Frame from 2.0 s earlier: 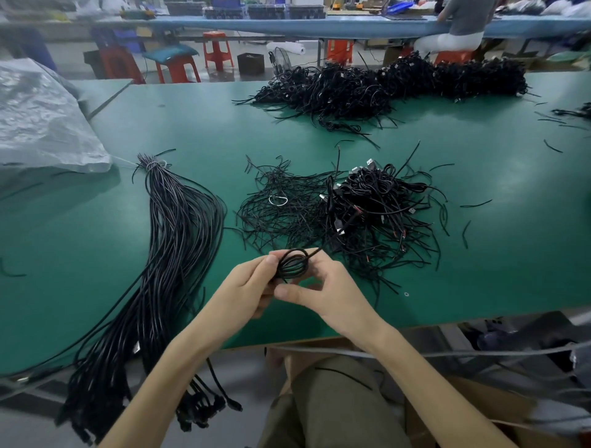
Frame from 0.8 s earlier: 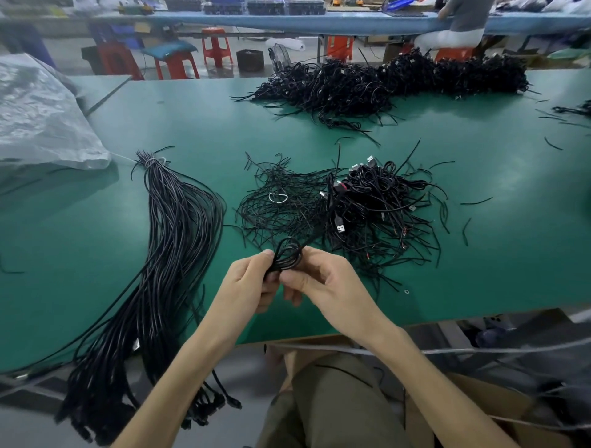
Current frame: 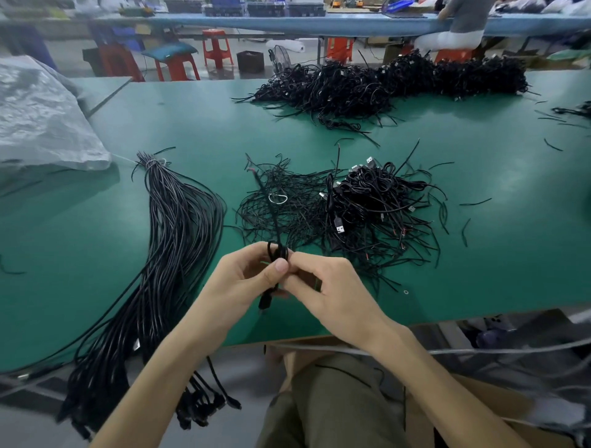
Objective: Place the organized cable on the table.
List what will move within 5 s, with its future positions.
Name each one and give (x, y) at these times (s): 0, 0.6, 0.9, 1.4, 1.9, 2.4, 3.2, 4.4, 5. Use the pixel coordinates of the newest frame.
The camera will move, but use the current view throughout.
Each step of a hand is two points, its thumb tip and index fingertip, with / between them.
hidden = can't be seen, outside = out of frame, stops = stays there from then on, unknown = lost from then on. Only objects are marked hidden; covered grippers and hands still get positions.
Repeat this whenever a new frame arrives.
black USB cable: (275, 263) (278, 271) (280, 263) (281, 269) (279, 264) (286, 268) hidden hidden hidden
black USB cable: hidden hidden hidden hidden hidden hidden hidden (289, 254) (273, 254)
left hand: (285, 265)/(292, 262) (265, 248)/(278, 251) (287, 280)/(294, 266) (274, 263)/(280, 259) (283, 280)/(279, 266) (269, 260)/(283, 254) (179, 259)/(160, 263) (239, 279)/(231, 305) (250, 272)/(251, 290)
right hand: (282, 275)/(287, 287) (292, 263)/(296, 282) (287, 272)/(292, 290) (286, 265)/(296, 279) (286, 269)/(293, 290) (292, 246)/(276, 274) (335, 231)/(343, 194) (355, 226)/(340, 226) (302, 221)/(292, 238)

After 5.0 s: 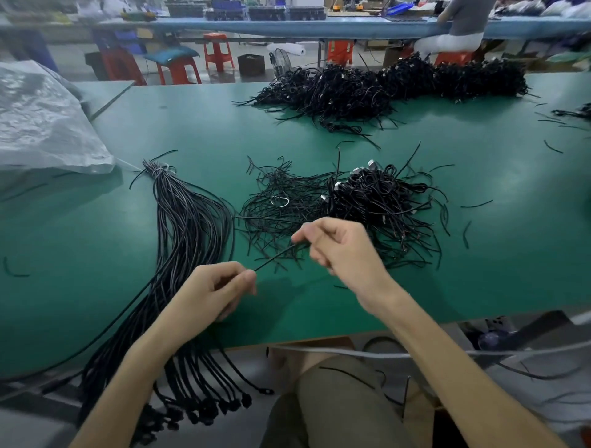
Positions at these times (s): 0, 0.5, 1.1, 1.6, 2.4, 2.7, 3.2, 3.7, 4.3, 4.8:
black USB cable: (277, 256) (261, 260) (309, 271) (291, 260) (285, 264) (265, 267) (273, 259) (237, 248) (262, 239) (265, 260)
left hand: (254, 274)/(255, 291) (229, 227)/(233, 237) (312, 291)/(307, 322) (303, 268)/(315, 274) (282, 255)/(313, 245) (239, 237)/(240, 235) (263, 243)/(291, 237) (214, 226)/(215, 252) (256, 221)/(290, 219) (252, 235)/(270, 248)
right hand: (306, 224)/(295, 240) (286, 273)/(285, 287) (302, 229)/(331, 270) (294, 231)/(301, 267) (285, 246)/(288, 274) (282, 264)/(309, 301) (280, 230)/(296, 282) (272, 249)/(306, 262) (271, 244)/(285, 288) (260, 276)/(258, 250)

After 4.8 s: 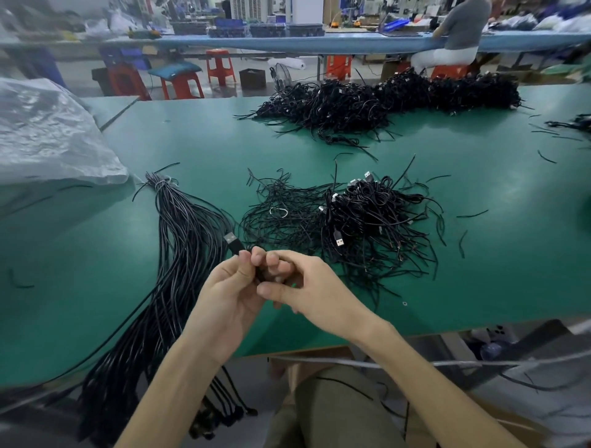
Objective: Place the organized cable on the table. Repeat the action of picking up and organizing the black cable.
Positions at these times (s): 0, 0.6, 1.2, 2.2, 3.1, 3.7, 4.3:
black USB cable: (263, 272) (270, 276) (273, 285) (246, 257) (278, 266) (282, 270) (281, 270)
left hand: (251, 248)/(268, 261) (264, 280)/(270, 287) (282, 287)/(269, 304) (238, 259)/(247, 280) (273, 259)/(264, 292) (269, 264)/(268, 293) (266, 257)/(272, 301)
right hand: (258, 288)/(257, 263) (267, 297)/(263, 271) (303, 295)/(285, 290) (321, 230)/(322, 239) (275, 276)/(273, 247) (272, 285)/(278, 277) (283, 279)/(282, 299)

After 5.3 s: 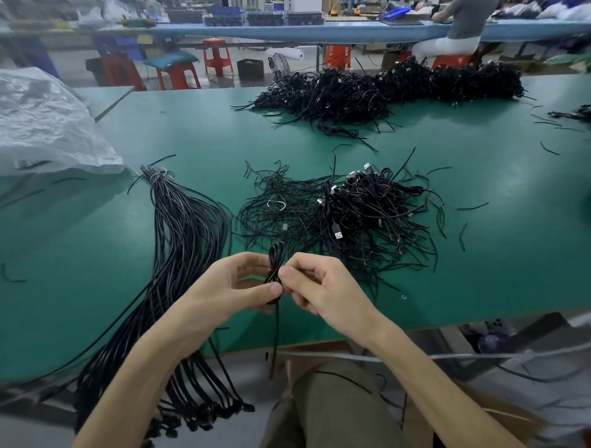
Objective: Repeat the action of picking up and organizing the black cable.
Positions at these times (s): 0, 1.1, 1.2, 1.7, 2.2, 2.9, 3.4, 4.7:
black USB cable: (275, 265) (281, 275) (280, 274) (278, 271) (325, 216) hidden hidden hidden
left hand: (282, 289)/(283, 265) (281, 285)/(282, 266) (280, 282)/(281, 268) (275, 269)/(284, 267) (252, 251)/(260, 238) (209, 257)/(194, 260) (205, 244)/(196, 252) (213, 266)/(207, 240)
right hand: (283, 270)/(289, 291) (286, 270)/(300, 292) (288, 272)/(304, 291) (289, 265)/(300, 289) (317, 227)/(318, 225) (365, 190)/(372, 167) (275, 235)/(261, 195) (224, 244)/(235, 240)

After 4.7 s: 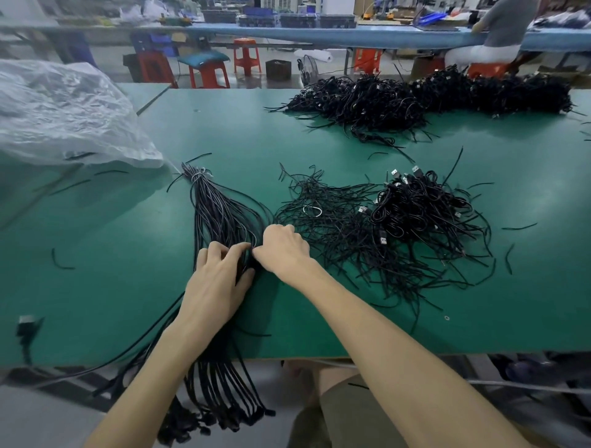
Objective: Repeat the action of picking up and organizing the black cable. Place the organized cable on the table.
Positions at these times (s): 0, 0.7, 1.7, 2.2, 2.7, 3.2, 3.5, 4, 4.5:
black USB cable: (256, 249) (288, 263) (320, 226) (321, 255) (302, 267) (329, 274) (300, 265) (328, 265) (326, 290)
left hand: (252, 266)/(247, 241) (216, 257)/(219, 237) (307, 249)/(308, 274) (283, 251)/(301, 241) (277, 223)/(289, 243) (335, 251)/(352, 283) (274, 209)/(277, 223) (322, 240)/(353, 248) (340, 272)/(328, 313)
right hand: (261, 246)/(271, 242) (313, 222)/(318, 216) (345, 196)/(334, 187) (335, 249)/(338, 280) (319, 281)/(339, 324) (342, 253)/(337, 260) (353, 259)/(356, 268) (349, 241)/(348, 236) (371, 229)/(368, 225)

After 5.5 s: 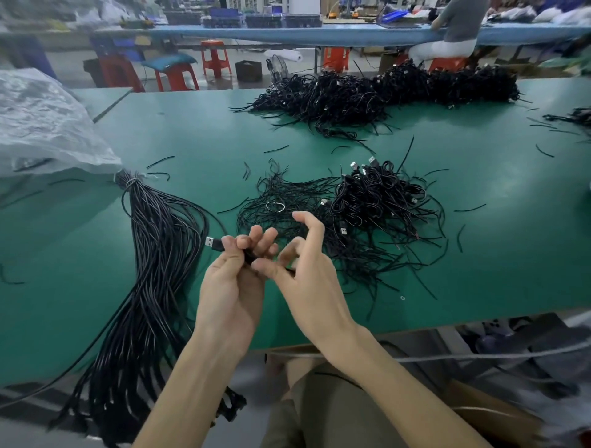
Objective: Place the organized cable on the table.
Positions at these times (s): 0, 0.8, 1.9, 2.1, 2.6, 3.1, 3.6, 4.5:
black USB cable: (251, 257) (269, 262) (215, 239) (216, 240) (211, 242) (233, 249) (261, 256) (276, 277)
black twist tie: hidden hidden hidden hidden (244, 273) (264, 247) hidden hidden
left hand: (233, 235)/(253, 243) (263, 266)/(270, 266) (212, 238)/(219, 265) (213, 241)/(219, 265) (208, 245)/(215, 265) (230, 247)/(235, 272) (255, 246)/(251, 276) (271, 272)/(260, 302)
right hand: (256, 259)/(288, 218) (268, 281)/(269, 257) (255, 267)/(274, 256) (261, 269)/(273, 267) (256, 271)/(271, 266) (268, 248)/(269, 260) (263, 262)/(265, 283) (260, 301)/(259, 248)

